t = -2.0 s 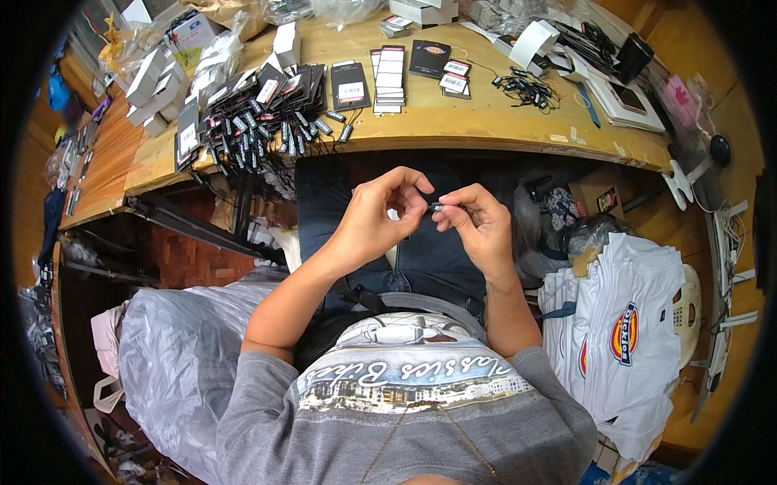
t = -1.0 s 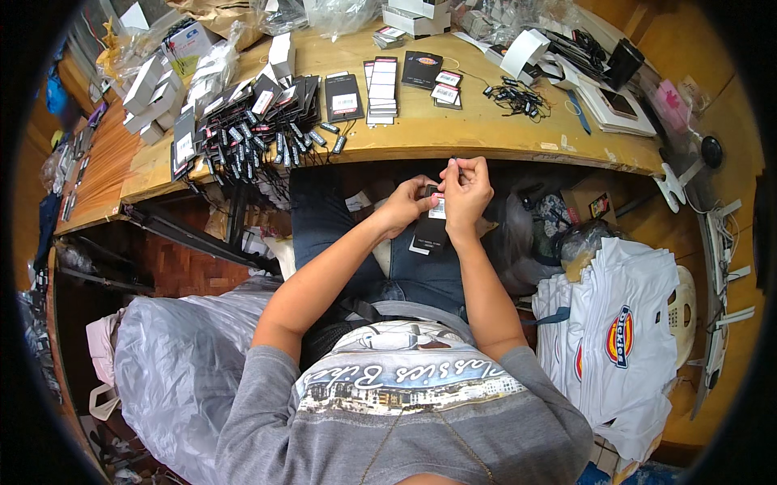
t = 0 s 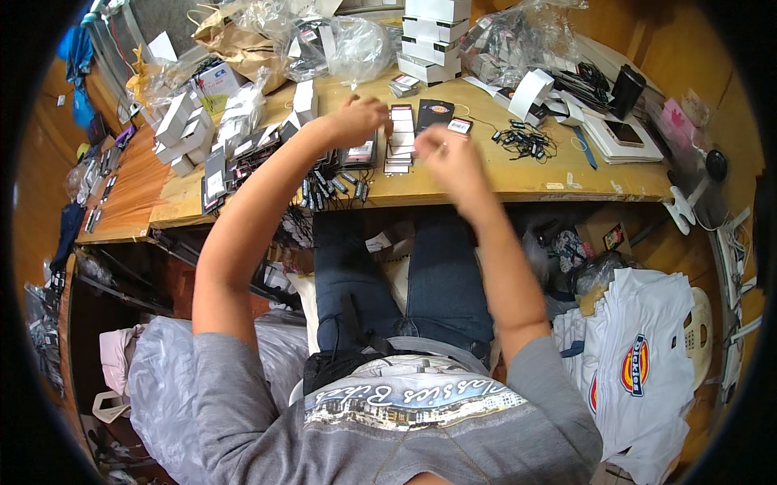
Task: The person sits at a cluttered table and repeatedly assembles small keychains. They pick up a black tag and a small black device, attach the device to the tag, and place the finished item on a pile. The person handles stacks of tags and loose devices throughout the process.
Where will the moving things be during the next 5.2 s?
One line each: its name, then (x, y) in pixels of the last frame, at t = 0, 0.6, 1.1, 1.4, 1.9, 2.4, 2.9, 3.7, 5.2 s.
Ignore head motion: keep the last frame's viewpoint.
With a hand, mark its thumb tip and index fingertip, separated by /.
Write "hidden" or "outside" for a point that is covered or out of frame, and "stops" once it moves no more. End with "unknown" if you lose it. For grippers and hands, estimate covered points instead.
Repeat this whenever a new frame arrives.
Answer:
black Dickies hang tag: (435, 114) (437, 102) (434, 109) (416, 119) (442, 120) (432, 135) (430, 148) (485, 160) (408, 233)
small barcode tag: (459, 125) (459, 125) (459, 125) (462, 127) (448, 103) (435, 115) (435, 127) (499, 151) (429, 233)
black cord with seal fastener: hidden hidden hidden hidden hidden (508, 136) (511, 88) (513, 88) (431, 271)
left hand: (366, 134)/(385, 132) (404, 113)/(402, 84) (423, 82)/(420, 78) (417, 92)/(415, 88) (440, 92)/(434, 83) (428, 106)/(426, 98) (427, 117)/(429, 115) (491, 140)/(489, 129) (424, 231)/(414, 215)
right hand: (412, 153)/(419, 147) (442, 91)/(458, 79) (447, 78)/(447, 76) (466, 124)/(481, 120) (454, 84)/(458, 79) (493, 127)/(502, 119) (513, 51)/(513, 51) (515, 35)/(504, 28) (438, 235)/(442, 234)

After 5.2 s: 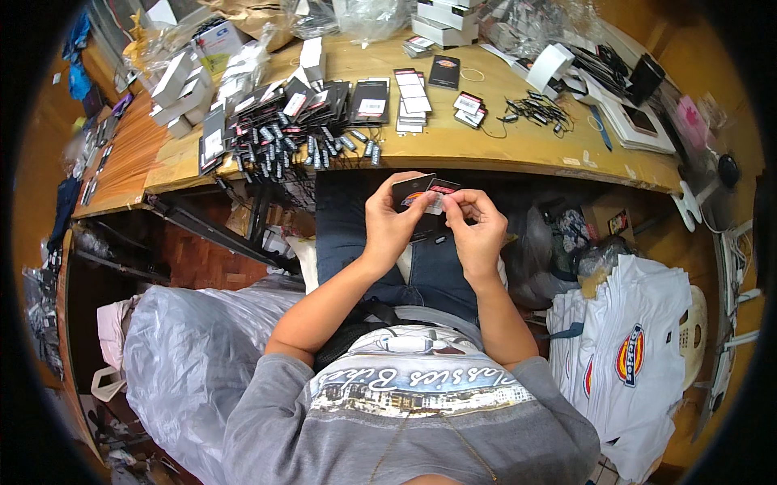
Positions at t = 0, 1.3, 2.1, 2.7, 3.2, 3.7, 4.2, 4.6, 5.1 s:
black Dickies hang tag: (418, 196) (440, 197) (445, 205) (447, 207) (429, 224) (420, 232) (415, 230) (460, 216) (458, 218)
black cord with seal fastener: (439, 238) (444, 242) (445, 244) (445, 250) (437, 246) (437, 221) (463, 211) (464, 198) (464, 201)
left hand: (433, 195)/(423, 178) (427, 208)/(430, 188) (426, 207)/(435, 194) (430, 213)/(440, 202) (424, 217)/(427, 204) (419, 202)/(413, 204) (401, 178)/(408, 173) (450, 194)/(452, 188) (456, 201)/(456, 187)
right hand: (447, 200)/(452, 199) (452, 202)/(460, 202) (449, 212)/(462, 211) (450, 216)/(463, 215) (437, 220)/(447, 218) (441, 222)/(444, 219) (472, 216)/(476, 209) (488, 197)/(485, 188) (483, 205)/(483, 196)

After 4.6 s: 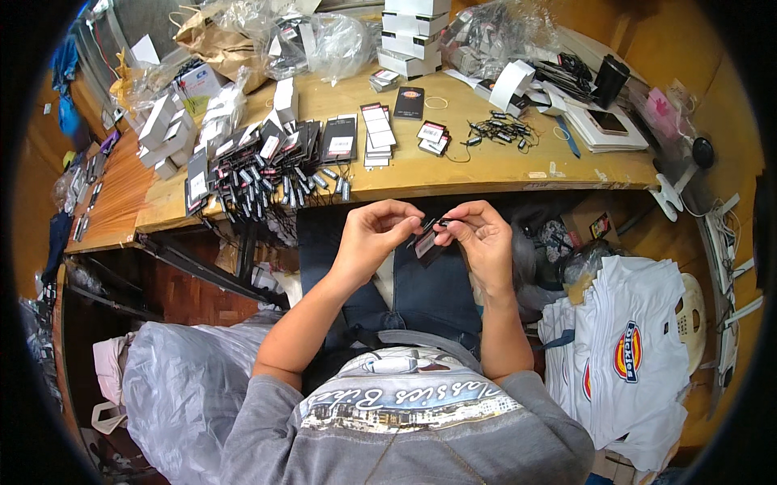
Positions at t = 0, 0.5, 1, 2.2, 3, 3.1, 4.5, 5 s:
black Dickies hang tag: (426, 242) (424, 245) (402, 265) (398, 177) (337, 140) stops
black Dickies hang tag: (409, 102) (409, 102) (409, 102) (409, 102) (405, 103) (406, 105) (399, 125) (401, 138)
small barcode tag: (432, 132) (432, 132) (432, 132) (432, 132) (432, 132) (432, 132) (430, 101) (407, 112)
black cord with seal fastener: (437, 224) (437, 227) (435, 232) (468, 186) (353, 191) (353, 191) hidden hidden
left hand: (416, 223)/(417, 216) (422, 228)/(421, 215) (425, 234)/(426, 219) (381, 173)/(402, 161) (382, 133)/(369, 104) (381, 134)/(368, 105) (405, 95)/(400, 88) (399, 107)/(393, 99)
right hand: (452, 222)/(449, 214) (447, 230)/(447, 221) (440, 237)/(440, 230) (462, 196)/(471, 194) (409, 107)/(422, 85) (407, 109)/(420, 86) (437, 92)/(442, 89) (468, 137)/(465, 132)

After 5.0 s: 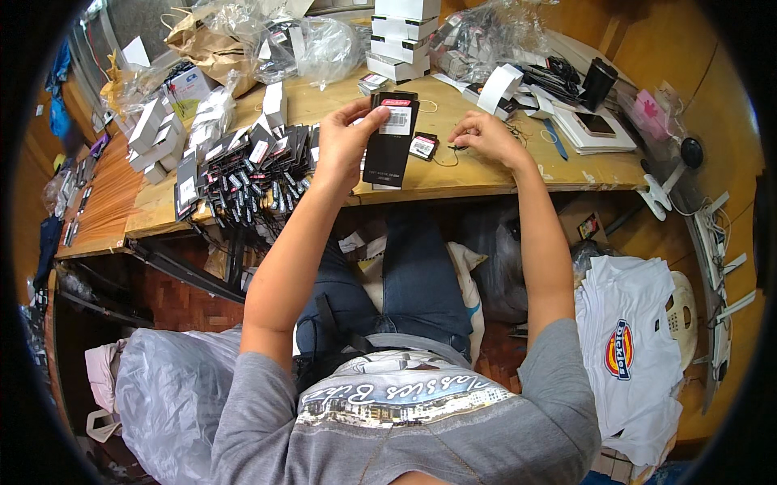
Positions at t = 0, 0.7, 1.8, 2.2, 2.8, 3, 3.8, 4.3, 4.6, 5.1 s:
black Dickies hang tag: (390, 142) (373, 180) (399, 229) (403, 232) (405, 245) (406, 241) (409, 247) (412, 246) (412, 247) (407, 262)
small barcode tag: (396, 116) (376, 152) (412, 224) (415, 233) (421, 241) hidden hidden hidden hidden hidden
black cord with seal fastener: (458, 145) (454, 127) (423, 245) (424, 248) (428, 252) hidden hidden hidden hidden (416, 281)
left hand: (387, 111)/(382, 104) (367, 142)/(368, 141) (406, 222)/(404, 209) (408, 236)/(408, 221) (401, 253)/(403, 235) (400, 248)/(398, 232) (390, 242)/(399, 228) (397, 250)/(402, 243) (399, 251)/(404, 243) (403, 260)/(404, 258)
right hand: (455, 140)/(453, 136) (446, 95)/(448, 98) (433, 226)/(430, 225) (424, 233)/(423, 240) (425, 239)/(427, 241) (420, 245)/(425, 246) (421, 248)/(428, 249) (418, 251)/(424, 253) (418, 253)/(424, 253) (413, 263)/(418, 262)

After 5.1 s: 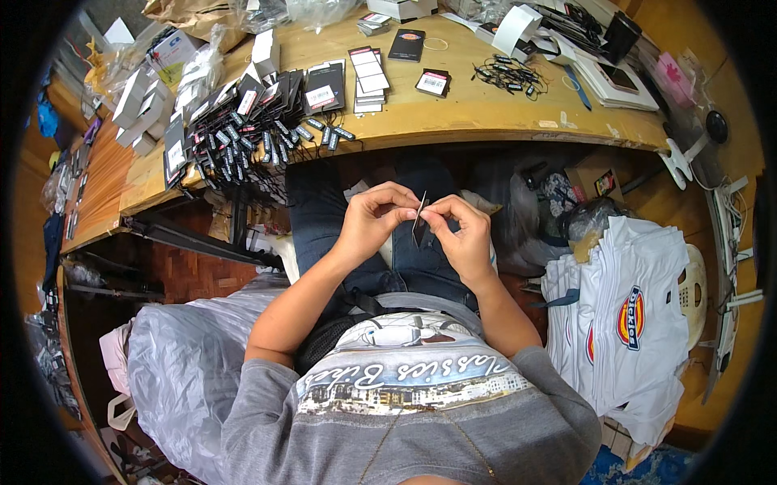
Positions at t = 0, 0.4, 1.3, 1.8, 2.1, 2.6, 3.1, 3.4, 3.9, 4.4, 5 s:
black Dickies hang tag: (419, 217) (416, 217) (411, 243) (384, 251) (387, 243) (415, 216) (427, 225) (424, 243) (419, 239) (421, 237) (439, 203)
small barcode tag: hidden hidden hidden hidden (404, 220) (448, 227) hidden hidden hidden hidden (439, 188)
black cord with seal fastener: (429, 236) hidden hidden hidden hidden hidden (452, 215) (446, 209) (446, 208) (442, 214) (445, 152)
left hand: (414, 213)/(415, 210) (410, 215)/(413, 199) (416, 226)/(417, 212) (411, 225)/(410, 225) (396, 203)/(398, 203) (388, 197)/(383, 199) (415, 202)/(412, 195) (428, 211)/(428, 202) (431, 207)/(420, 197) (432, 212)/(426, 198) (436, 182)/(437, 166)
right hand: (425, 216)/(431, 215) (424, 215)/(430, 213) (423, 229)/(428, 220) (411, 233)/(420, 226) (419, 228)/(425, 205) (456, 226)/(450, 220) (458, 215)/(458, 205) (456, 214)/(457, 204) (456, 215)/(457, 206) (449, 221)/(450, 210) (444, 157)/(451, 157)

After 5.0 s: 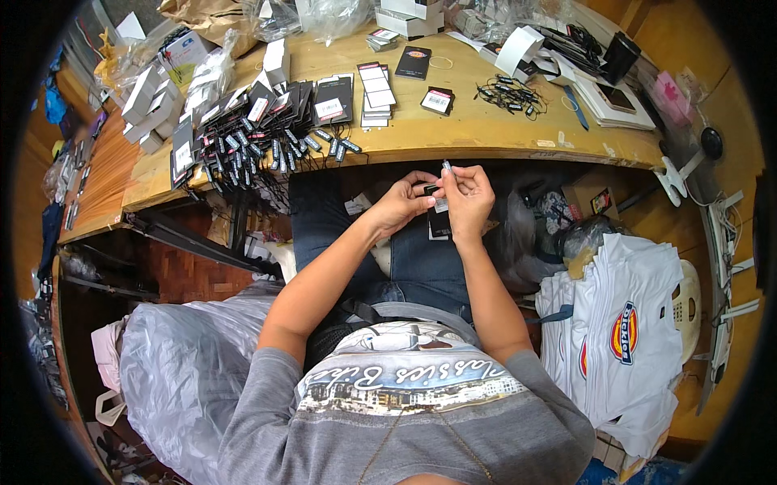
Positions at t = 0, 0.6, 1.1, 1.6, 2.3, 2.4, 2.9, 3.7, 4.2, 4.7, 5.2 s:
black Dickies hang tag: (439, 216) (427, 211) (332, 97) (329, 90) stops
black Dickies hang tag: (414, 62) (414, 62) (414, 62) (414, 64) (417, 36) (406, 47) (383, 78) (411, 151) (418, 175) (429, 181) (432, 178)
small barcode tag: (439, 202) (439, 202) (382, 147) (324, 98) stops
small barcode tag: (437, 101) (437, 101) (437, 101) (437, 101) (437, 101) (437, 101) (438, 99) (421, 131) (428, 158) (439, 166) (444, 163)
long white strip tag: (376, 86) (376, 86) (376, 86) (377, 87) (372, 54) (381, 62) (368, 123) hidden hidden hidden hidden
black cord with seal fastener: (446, 167) (459, 163) (343, 154) (344, 158) hidden hidden hidden hidden hidden hidden hidden
black cord with seal fastener: hidden hidden hidden hidden hidden hidden hidden (503, 77) (509, 60) (504, 63) (510, 58)
left hand: (436, 196)/(437, 180) (431, 190)/(433, 178) (332, 85)/(343, 94) (381, 94)/(363, 63) (370, 28)/(362, 16) (382, 28)/(373, 19) (378, 45)/(374, 33) (407, 120)/(406, 110) (415, 147)/(415, 136) (426, 154)/(428, 145) (431, 152)/(435, 144)
right hand: (445, 172)/(451, 172) (459, 169)/(467, 166) (338, 176)/(343, 166) (416, 62)/(434, 44) (423, 16)/(426, 3) (413, 23)/(414, 8) (441, 98)/(450, 89) (497, 60)/(494, 56) (511, 21)/(511, 22) (521, 7)/(519, 8) (528, 3)/outside

